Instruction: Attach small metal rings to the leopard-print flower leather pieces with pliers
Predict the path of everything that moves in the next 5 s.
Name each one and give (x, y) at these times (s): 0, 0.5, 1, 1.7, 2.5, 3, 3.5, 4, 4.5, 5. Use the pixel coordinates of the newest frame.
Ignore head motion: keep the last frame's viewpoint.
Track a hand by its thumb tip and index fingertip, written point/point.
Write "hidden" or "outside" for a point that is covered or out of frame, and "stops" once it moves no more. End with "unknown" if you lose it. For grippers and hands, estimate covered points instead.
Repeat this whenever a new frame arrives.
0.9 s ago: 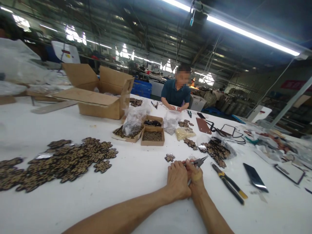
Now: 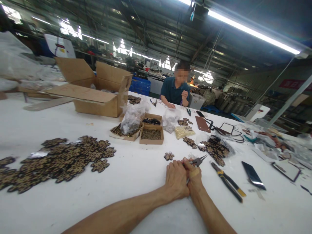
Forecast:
grey-handled needle-nose pliers: (196, 162) (195, 162) (195, 162) (192, 154) hidden hidden hidden (178, 145) stops
leopard-print leather flower piece: (169, 156) (169, 156) (169, 156) (169, 156) hidden hidden hidden (184, 176) (185, 175) (188, 178)
left hand: (183, 187)/(183, 167) (184, 187)/(183, 166) (184, 187)/(182, 167) (181, 177)/(180, 159) unknown
right hand: (184, 161)/(189, 160) (184, 160)/(188, 160) (193, 156)/(189, 160) (207, 151)/(203, 153) (168, 166)/(164, 159) (179, 170)/(176, 166) (181, 175)/(181, 170) (183, 178)/(186, 171) (187, 180)/(185, 168) (189, 183)/(188, 172)

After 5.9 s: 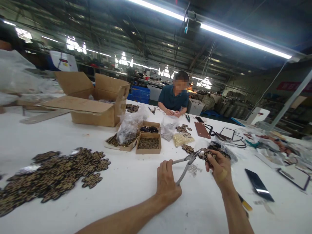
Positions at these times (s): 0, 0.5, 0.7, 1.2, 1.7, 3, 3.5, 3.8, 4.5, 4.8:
grey-handled needle-nose pliers: (189, 161) (191, 162) (191, 163) (192, 163) (192, 163) (192, 166) stops
leopard-print leather flower piece: (209, 157) (211, 159) (211, 160) (212, 160) (214, 160) (215, 168) (217, 169) stops
left hand: (174, 184)/(174, 163) (174, 185)/(175, 163) (174, 186)/(176, 163) (172, 183)/(174, 161) (172, 181)/(175, 159) (171, 175)/(179, 157) (170, 174)/(185, 158) (170, 174)/(183, 158) (171, 176)/(183, 158) (172, 178)/(185, 162)
right hand: (209, 155)/(209, 152) (211, 156)/(209, 152) (211, 156)/(209, 151) (211, 157)/(209, 152) (211, 157)/(210, 153) (211, 163)/(208, 160) (212, 165)/(209, 161) stops

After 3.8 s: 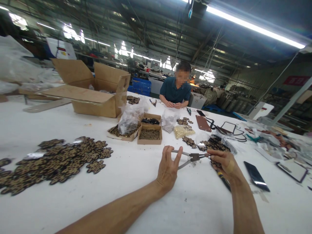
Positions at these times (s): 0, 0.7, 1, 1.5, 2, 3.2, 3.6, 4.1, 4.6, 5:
grey-handled needle-nose pliers: (192, 157) (192, 158) (192, 158) (193, 158) (178, 163) (163, 172) (152, 171) stops
leopard-print leather flower piece: (215, 160) (216, 160) (214, 161) (217, 164) (200, 170) (192, 176) (183, 176) (178, 173) (173, 175) (172, 176)
left hand: (170, 163)/(183, 148) (170, 165)/(183, 149) (171, 167)/(184, 152) (173, 166)/(179, 168) (158, 175)/(163, 178) (157, 183)/(152, 189) (177, 176)/(171, 173) (181, 170)/(177, 169) (178, 170)/(177, 172) (176, 169)/(176, 170)
right hand: (211, 157)/(208, 152) (212, 158)/(209, 153) (210, 158)/(208, 153) (212, 159)/(209, 154) (197, 165)/(194, 161) (187, 172)/(185, 168) (181, 167)/(180, 163) (182, 167)/(181, 166) (180, 169)/(180, 170) (179, 166)/(179, 166)

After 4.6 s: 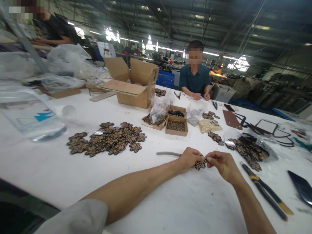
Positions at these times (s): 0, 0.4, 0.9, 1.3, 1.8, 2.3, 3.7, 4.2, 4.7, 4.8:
yellow-and-black pliers: (259, 183) (259, 183) (259, 183) (259, 183) (259, 183) (259, 183) (259, 183) (255, 182) (252, 181) (251, 180)
leopard-print leather flower piece: (200, 163) (199, 163) (198, 163) (199, 162) (197, 157) (197, 158) (195, 163) (195, 167) (195, 163) (195, 162)
left hand: (206, 160)/(204, 160) (204, 158)/(204, 159) (203, 157)/(203, 159) (204, 156)/(205, 159) (203, 153)/(200, 154) (203, 154)/(200, 156) (201, 159)/(199, 160) (198, 163)/(197, 161) (201, 160)/(198, 159) (201, 158)/(199, 157)
right hand: (208, 158)/(207, 159) (207, 155)/(206, 156) (207, 156)/(207, 156) (205, 155)/(206, 158) (235, 158)/(235, 159) (226, 157)/(230, 161) (204, 157)/(205, 163) (219, 159)/(220, 157) unknown

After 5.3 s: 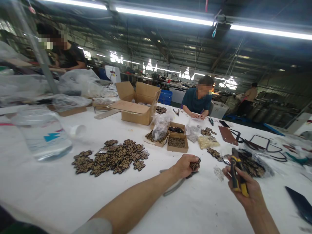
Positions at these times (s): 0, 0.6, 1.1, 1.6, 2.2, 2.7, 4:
yellow-and-black pliers: (236, 168) (217, 166) (213, 166) (211, 165) (213, 165) (214, 166) (215, 168)
leopard-print leather flower piece: (195, 165) (193, 159) (195, 155) (194, 153) (195, 154) stops
left hand: (199, 160)/(197, 161) (197, 153)/(195, 155) (199, 152)/(198, 153) (199, 153)/(200, 155) (200, 155)/(202, 156) stops
right hand: (233, 169)/(228, 162) (218, 177)/(216, 159) (215, 182)/(214, 159) (215, 179)/(214, 159) (218, 177)/(215, 159) (220, 177)/(216, 159) (223, 178)/(217, 160)

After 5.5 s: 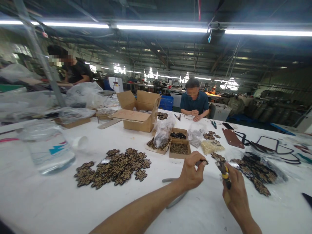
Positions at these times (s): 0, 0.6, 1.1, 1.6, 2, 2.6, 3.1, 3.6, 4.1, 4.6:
yellow-and-black pliers: (226, 175) hidden hidden (265, 194) (270, 216) stops
leopard-print leather flower piece: (202, 162) (197, 175) (131, 165) hidden hidden hidden hidden hidden hidden hidden
leopard-print leather flower piece: hidden hidden hidden hidden (267, 183) (266, 181) (218, 165) (215, 169) (210, 171) (212, 175)
left hand: (205, 163)/(207, 165) (203, 171)/(202, 169) (128, 166)/(131, 162) (174, 164)/(174, 162) (223, 183)/(226, 181) (217, 186)/(222, 185) (217, 171)/(215, 167) (215, 169)/(212, 165) (215, 169)/(212, 168) (219, 178)/(215, 175)

